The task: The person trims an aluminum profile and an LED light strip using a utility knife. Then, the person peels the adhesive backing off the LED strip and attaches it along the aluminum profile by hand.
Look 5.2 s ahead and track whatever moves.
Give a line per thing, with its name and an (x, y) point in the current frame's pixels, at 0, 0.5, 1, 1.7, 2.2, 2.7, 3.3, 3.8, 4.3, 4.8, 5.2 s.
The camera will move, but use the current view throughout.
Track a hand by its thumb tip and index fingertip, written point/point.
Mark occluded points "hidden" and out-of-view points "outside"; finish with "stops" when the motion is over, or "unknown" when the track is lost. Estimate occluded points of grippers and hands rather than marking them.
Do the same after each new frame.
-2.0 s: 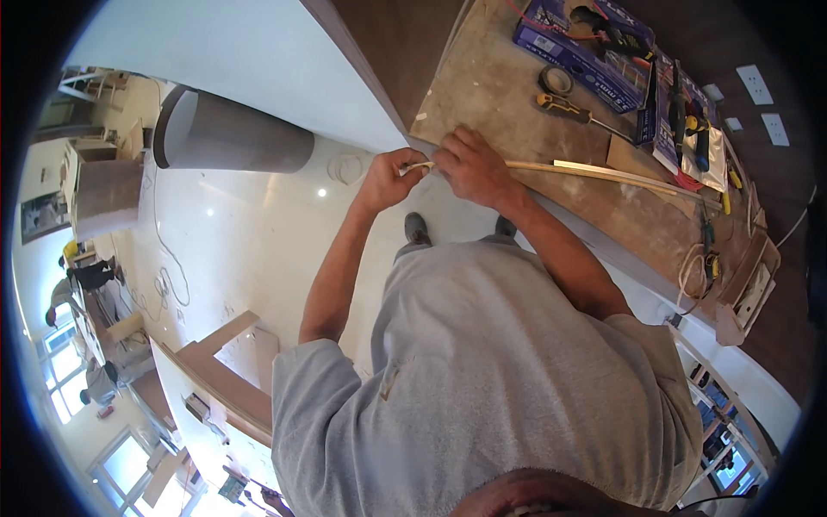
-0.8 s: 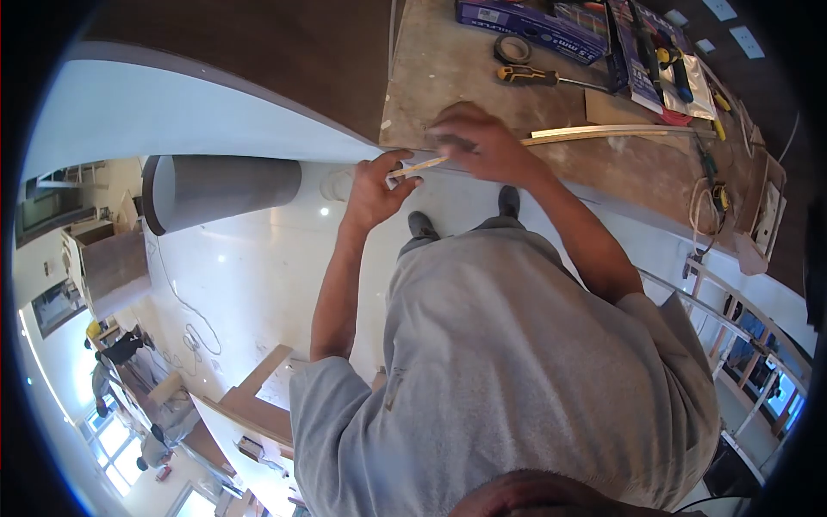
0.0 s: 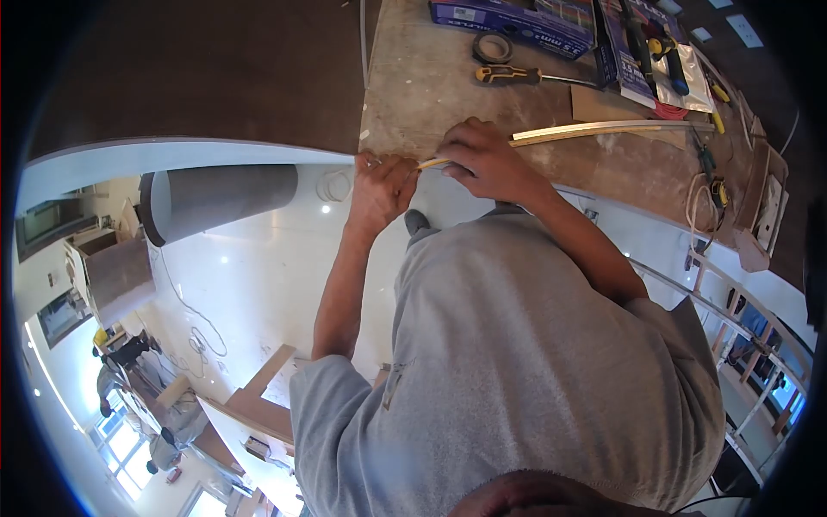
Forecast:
orange LED light strip: (543, 138) (541, 140) (580, 135) (582, 136) (575, 141) (556, 152) (558, 165) (598, 135) stops
green-handled scissors: (703, 153) (703, 153) (703, 153) (701, 152) (741, 187) (698, 145) (687, 136) (680, 132) stops
left hand: (414, 171)/(413, 163) (415, 170)/(415, 166) (415, 170)/(416, 164) (401, 172)/(403, 168) (388, 173)/(389, 165) (379, 175)/(379, 167) (381, 185)/(383, 173) (380, 185)/(383, 173) (380, 185)/(382, 173) (386, 180)/(386, 170) (394, 176)/(395, 166)
right hand: (453, 170)/(445, 155) (450, 166)/(444, 154) (557, 163)/(558, 145) (708, 172)/(711, 158) (752, 191)/(739, 182) (701, 151)/(700, 147) (695, 143)/(703, 142) (687, 138)/(692, 138) (685, 142)/(690, 135) (684, 145)/(688, 127) (690, 136)/(688, 125)

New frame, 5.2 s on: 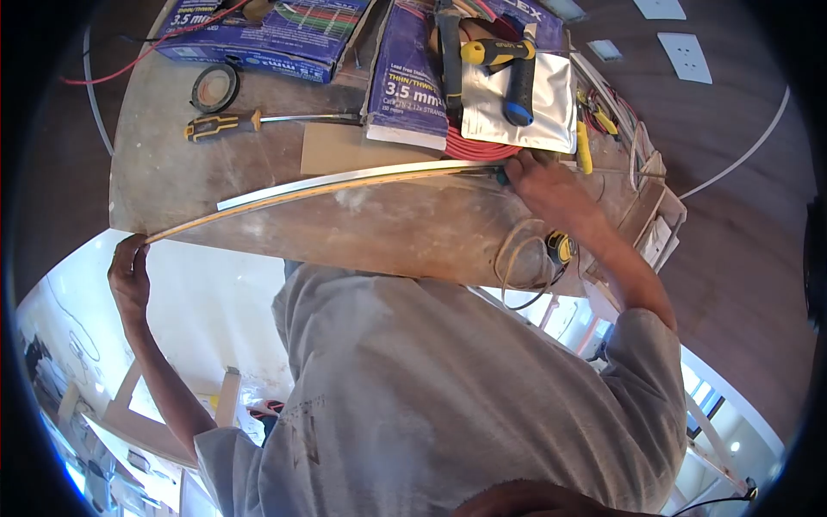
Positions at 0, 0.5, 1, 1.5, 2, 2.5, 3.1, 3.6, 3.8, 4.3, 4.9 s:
orange LED light strip: (342, 186) (343, 186) (353, 185) (353, 184) (345, 187) (360, 188) (362, 188) (360, 189) (358, 188) (318, 195) (315, 197)
right hand: (517, 182)/(519, 166) (502, 194)/(514, 164) (490, 198)/(514, 161) (487, 196)/(511, 170) (489, 192)/(508, 172) (494, 192)/(516, 180) (494, 193)/(514, 177) (496, 193)/(516, 180) (497, 192)/(517, 178) stops

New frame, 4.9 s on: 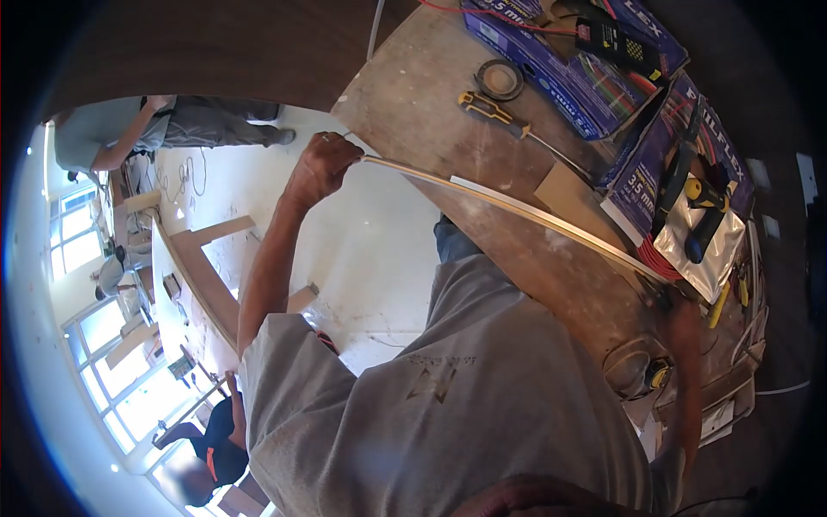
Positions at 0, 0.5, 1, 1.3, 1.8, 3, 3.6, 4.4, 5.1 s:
green-handled scissors: (658, 296) (665, 299) (664, 300) (666, 301) (667, 302) (669, 303) (670, 306) stops

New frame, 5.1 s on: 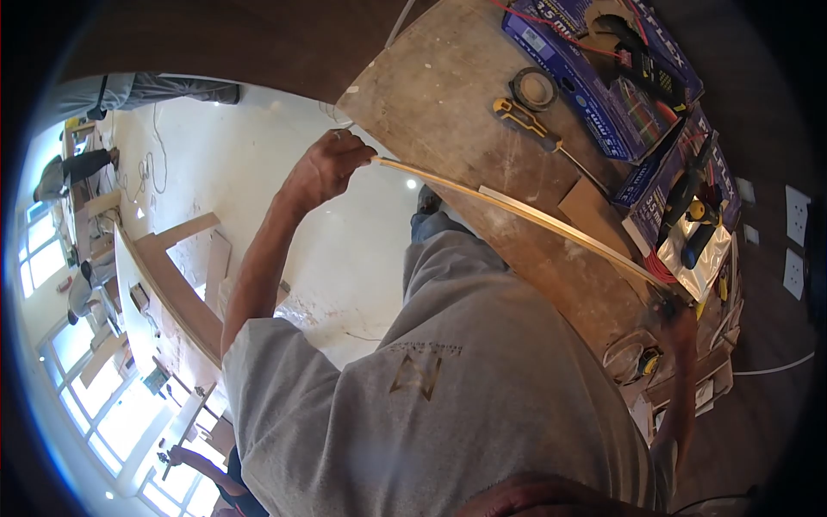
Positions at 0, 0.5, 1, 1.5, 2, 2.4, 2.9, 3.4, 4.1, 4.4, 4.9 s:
left hand: (356, 159)/(370, 150) (360, 161)/(377, 154) (362, 161)/(374, 149) (361, 161)/(373, 153) (367, 160)/(377, 152) (368, 160)/(375, 155) (366, 160)/(378, 153) (365, 165)/(373, 153) (365, 163)/(370, 156) (362, 163)/(375, 138) (493, 222)/(507, 200)
right hand: (657, 304)/(666, 291) (658, 305)/(667, 289) (662, 303)/(669, 291) (660, 303)/(669, 296) (661, 304)/(670, 298) (658, 302)/(669, 302) (659, 303)/(669, 292) (661, 301)/(672, 287) (661, 302)/(671, 289) (661, 301)/(667, 289) (661, 313)/(673, 310)

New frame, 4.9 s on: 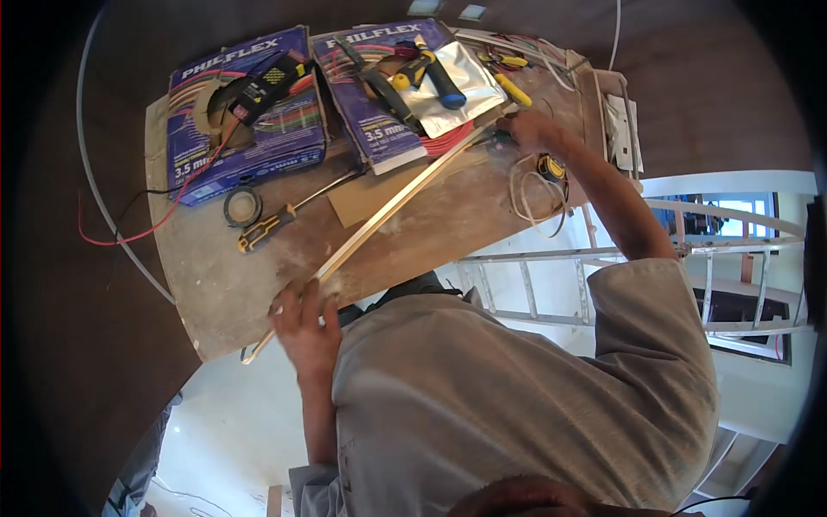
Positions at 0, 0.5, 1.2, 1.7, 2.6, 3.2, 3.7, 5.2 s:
orange LED light strip: (382, 220) (384, 211) (360, 219) (360, 219) (341, 230) (339, 252) (359, 235) (357, 232)
green-handled scissors: (499, 137) (513, 146) (500, 147) stops
left hand: (327, 297)/(311, 279) (333, 273)/(325, 256) (380, 341)/(372, 339) (294, 381)/(281, 379) (232, 362)/(249, 365) (229, 389)/(228, 375) (245, 359)/(244, 352) (250, 357)/(246, 354)
right hand: (500, 144)/(504, 128) (520, 151)/(516, 131) (730, 236)/(708, 208) outside (247, 381)/(245, 357) (276, 380)/(280, 365) (262, 357)/(248, 355) (258, 353)/(245, 353)

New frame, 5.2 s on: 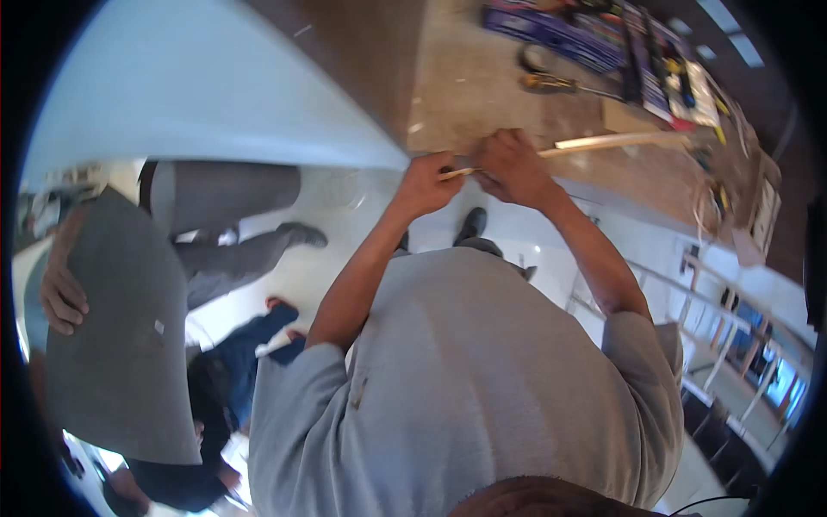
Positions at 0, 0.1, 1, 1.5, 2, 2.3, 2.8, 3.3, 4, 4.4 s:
left hand: (463, 174)/(458, 170) (460, 171)/(455, 168) (457, 173)/(458, 169) (456, 171)/(458, 172) (456, 171)/(456, 171) (456, 169)/(457, 170) (455, 171)/(451, 167) (447, 175)/(451, 168) (439, 177)/(441, 168) (437, 177)/(438, 170)
right hand: (481, 173)/(478, 161) (480, 173)/(475, 162) (475, 171)/(475, 162) (470, 173)/(470, 162) (472, 173)/(470, 162) (470, 173)/(468, 162) (469, 172)/(468, 164) (469, 171)/(468, 164) (466, 174)/(466, 166) (462, 175)/(462, 167)

